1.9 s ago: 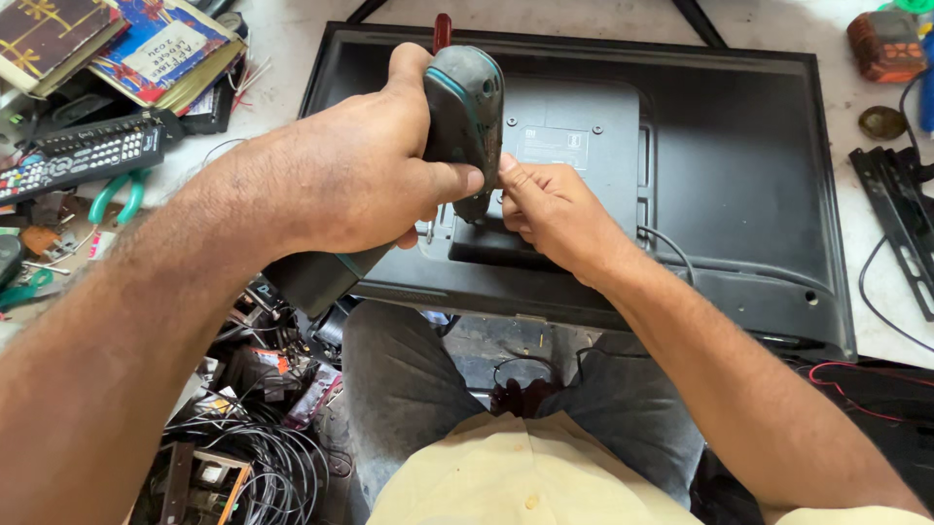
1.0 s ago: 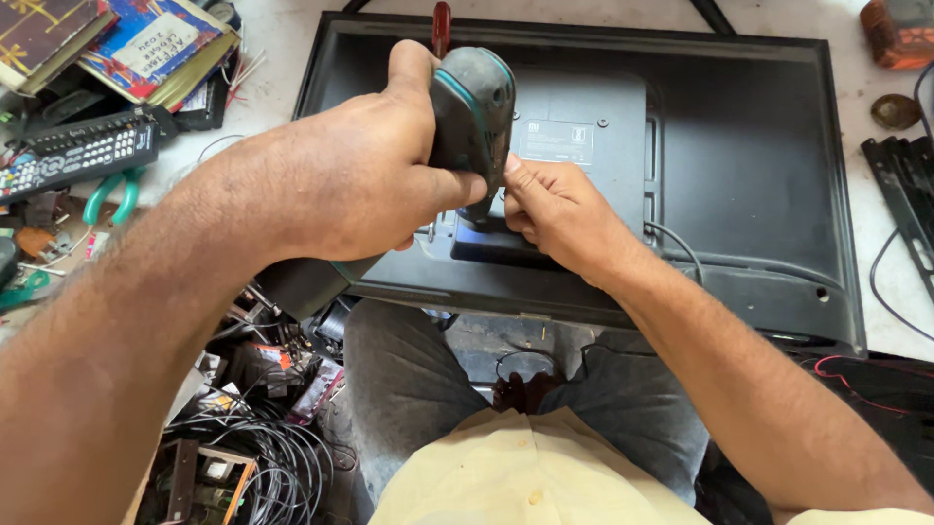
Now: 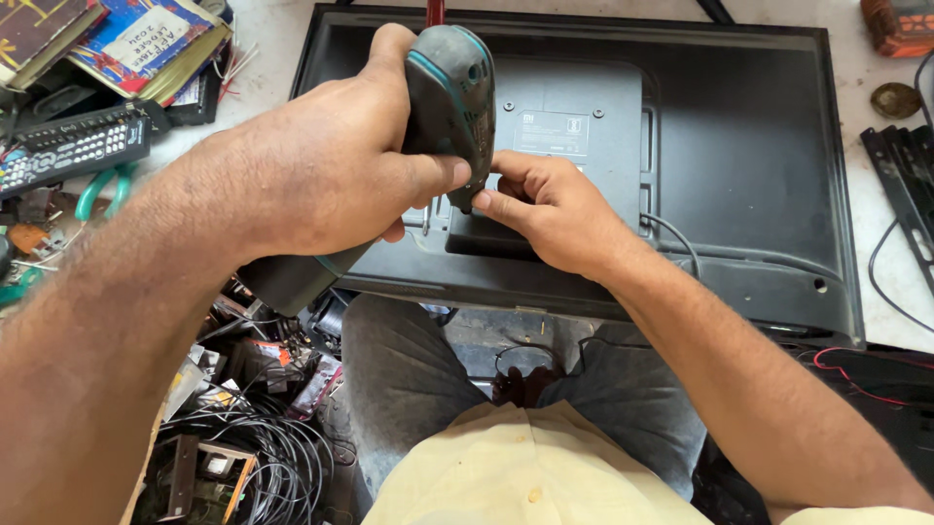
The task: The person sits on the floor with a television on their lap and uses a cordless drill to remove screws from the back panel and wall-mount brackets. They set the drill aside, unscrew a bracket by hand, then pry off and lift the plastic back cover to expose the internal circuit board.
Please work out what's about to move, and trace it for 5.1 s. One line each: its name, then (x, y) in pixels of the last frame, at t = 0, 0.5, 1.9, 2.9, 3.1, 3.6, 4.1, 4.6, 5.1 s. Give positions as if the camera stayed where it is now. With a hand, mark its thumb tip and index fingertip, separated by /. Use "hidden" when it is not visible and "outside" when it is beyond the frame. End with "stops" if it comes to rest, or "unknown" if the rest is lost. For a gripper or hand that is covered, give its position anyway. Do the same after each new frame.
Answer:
left hand: (444, 181)/(375, 46) (445, 185)/(386, 59) (445, 181)/(385, 83) (433, 187)/(370, 77) (437, 186)/(381, 85) (433, 188)/(381, 69) (432, 187)/(379, 62) (427, 189)/(371, 45) (433, 187)/(377, 38)
right hand: (475, 203)/(462, 193) (474, 206)/(453, 186) (474, 203)/(451, 171) (473, 200)/(453, 170) (472, 200)/(455, 177) stops

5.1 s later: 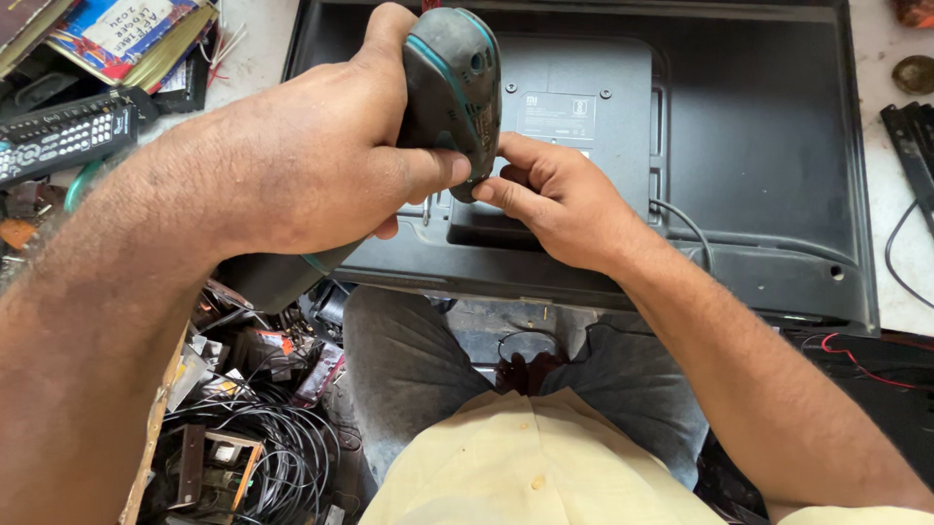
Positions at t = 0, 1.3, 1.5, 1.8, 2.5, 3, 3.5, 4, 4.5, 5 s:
teal and grey cordless drill: (451, 101) (270, 144) (269, 261) (351, 290) (402, 270) (391, 263) (437, 174) (452, 92) (441, 91) (453, 85)
left hand: (439, 174)/(374, 10) (316, 207)/(292, 154) (268, 184)/(278, 159) (268, 224)/(283, 185) (361, 226)/(369, 173) (391, 231)/(392, 157) (407, 198)/(394, 110) (443, 161)/(375, 55) (445, 158)/(376, 55) (452, 156)/(374, 15)
right hand: (478, 188)/(455, 162) (504, 207)/(490, 173) (474, 243)/(493, 162) (478, 242)/(492, 175) (478, 246)/(493, 178) (476, 240)/(493, 169) (478, 234)/(500, 175) (455, 202)/(445, 137) (461, 195)/(453, 152) (497, 162)/(477, 130)

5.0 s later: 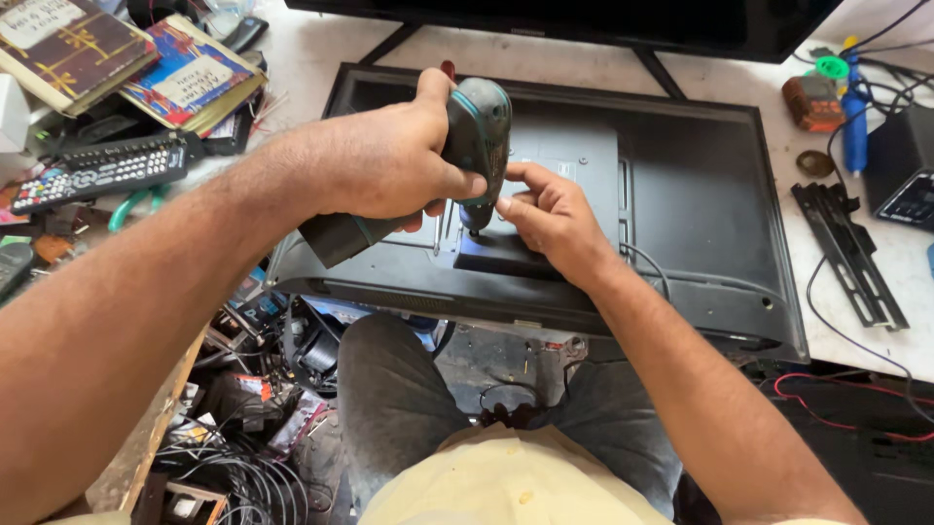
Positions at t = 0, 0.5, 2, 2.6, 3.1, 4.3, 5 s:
teal and grey cordless drill: (476, 143) (431, 128) (24, 495) outside outside hidden hidden
small metal screw: (474, 236) (519, 220) hidden hidden hidden hidden hidden
left hand: (481, 189)/(427, 89) (468, 185)/(450, 22) outside outside (415, 196)/(397, 197) (391, 309)/(384, 239) (477, 240)/(458, 208)
right hand: (505, 204)/(488, 180) (552, 190)/(516, 227) (166, 249)/(144, 249) (516, 265)/(488, 217) (597, 340)/(620, 289) (689, 366)/(711, 277) (621, 281)/(637, 236)

